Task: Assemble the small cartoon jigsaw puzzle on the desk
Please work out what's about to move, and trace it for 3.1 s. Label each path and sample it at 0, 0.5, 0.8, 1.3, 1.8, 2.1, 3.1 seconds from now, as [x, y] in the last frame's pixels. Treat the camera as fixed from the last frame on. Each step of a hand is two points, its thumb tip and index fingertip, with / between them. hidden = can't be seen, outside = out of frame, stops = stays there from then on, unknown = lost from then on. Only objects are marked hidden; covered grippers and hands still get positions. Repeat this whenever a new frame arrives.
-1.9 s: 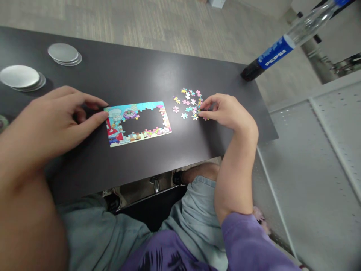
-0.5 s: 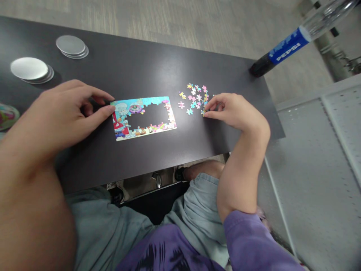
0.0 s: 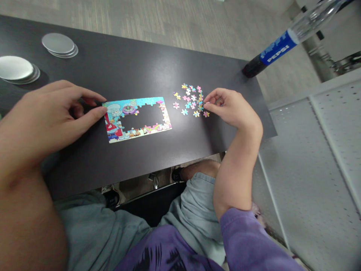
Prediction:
turquoise puzzle piece: [188, 105] [188, 105] [186, 105] [175, 102] [128, 121] [129, 128] [129, 126]
left hand: [103, 107]/[103, 102] [104, 109]/[105, 103] [106, 107]/[106, 104] [104, 109]/[108, 105] [105, 109]/[112, 105] [111, 116]/[114, 105] [109, 113]/[111, 105]
right hand: [204, 107]/[204, 106] [188, 109]/[195, 106] [186, 110]/[190, 107] [172, 104]/[181, 102] [122, 122]/[123, 119] [117, 129]/[123, 125] [137, 83]/[161, 90]

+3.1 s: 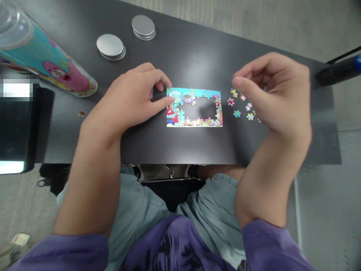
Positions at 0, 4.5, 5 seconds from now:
right hand: [231, 74]/[237, 85] [263, 108]/[266, 105] [262, 110]/[264, 107]

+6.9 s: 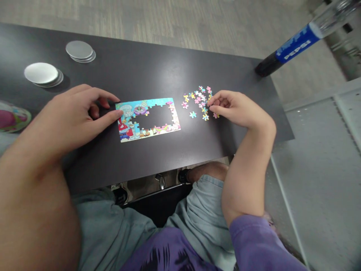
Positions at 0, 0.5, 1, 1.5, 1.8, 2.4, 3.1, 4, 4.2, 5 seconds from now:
blue multicolored puzzle piece: [205, 110] [205, 110] [201, 112] [190, 102] [148, 112] [130, 118] [131, 119] [135, 121] stops
left hand: [119, 110]/[116, 104] [118, 108]/[116, 103] [120, 108]/[116, 103] [117, 110]/[117, 105] [118, 111]/[119, 105] [122, 113]/[126, 105] [122, 115]/[126, 106] [132, 112]/[123, 101] [136, 113]/[125, 101] [121, 107]/[118, 101]
right hand: [206, 111]/[209, 108] [224, 85]/[225, 87] [200, 116]/[204, 113] [182, 109]/[187, 103] [136, 117]/[156, 104] [129, 118]/[129, 116] [130, 123]/[133, 120] [173, 90]/[171, 87] [163, 85]/[174, 89] [208, 105]/[211, 103]

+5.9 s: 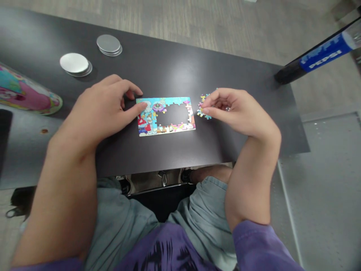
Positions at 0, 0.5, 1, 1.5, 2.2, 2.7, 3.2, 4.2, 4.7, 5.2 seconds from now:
white and yellow puzzle piece: [200, 111] [164, 113] [161, 114] [163, 115] stops
yellow puzzle piece: [203, 98] [203, 98] [203, 98] [203, 98] [203, 98] [203, 98] [202, 100] [187, 105] [156, 117] [158, 115]
right hand: [197, 113]/[203, 112] [163, 112]/[164, 113] [159, 123]/[163, 119] [160, 123]/[166, 119] [158, 121]/[165, 120] [218, 91]/[221, 89] [204, 105]/[203, 101] [180, 103]/[189, 99] [155, 116]/[155, 115] [157, 122]/[154, 114]

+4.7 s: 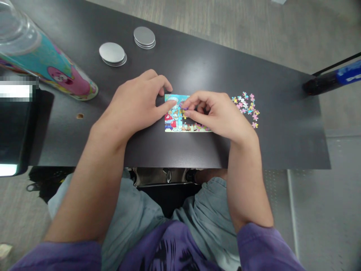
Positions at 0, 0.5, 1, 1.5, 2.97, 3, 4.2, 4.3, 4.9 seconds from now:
yellow patterned puzzle piece: [235, 99] [235, 99] [235, 99] [235, 99] [235, 99] [235, 99] [202, 98] [195, 100] [187, 116]
left hand: [171, 100]/[172, 94] [171, 102]/[172, 94] [171, 102]/[172, 94] [171, 103]/[172, 94] [173, 101]/[172, 92] [174, 100]/[172, 92] [200, 64]/[189, 76] [206, 57]/[193, 74] [205, 75]/[197, 83]
right hand: [182, 114]/[182, 113] [181, 119]/[180, 112] [184, 117]/[182, 113] [181, 120]/[185, 114] [238, 91]/[240, 94] [238, 93]/[239, 94] [196, 107]/[201, 95] [191, 110]/[197, 97] [185, 121]/[184, 113]

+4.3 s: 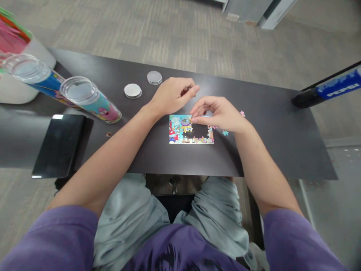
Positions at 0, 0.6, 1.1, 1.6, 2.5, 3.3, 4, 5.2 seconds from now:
yellow patterned puzzle piece: [190, 120] [185, 132] [184, 134] stops
pink multicolored puzzle piece: hidden hidden hidden hidden [246, 126] [246, 127] [220, 116] [188, 132]
left hand: [197, 89]/[190, 99] [199, 99]/[194, 104] [198, 100]/[194, 103] [197, 101]/[194, 104] [197, 102]/[187, 107] [194, 103]/[188, 108] [197, 103]/[192, 106] [197, 101]/[194, 103]
right hand: [187, 128]/[192, 117] [184, 136]/[183, 129] [182, 134]/[183, 130] [195, 111]/[203, 109] [241, 119]/[247, 117] [241, 132]/[246, 128] [213, 121]/[220, 120] [187, 134]/[188, 134]

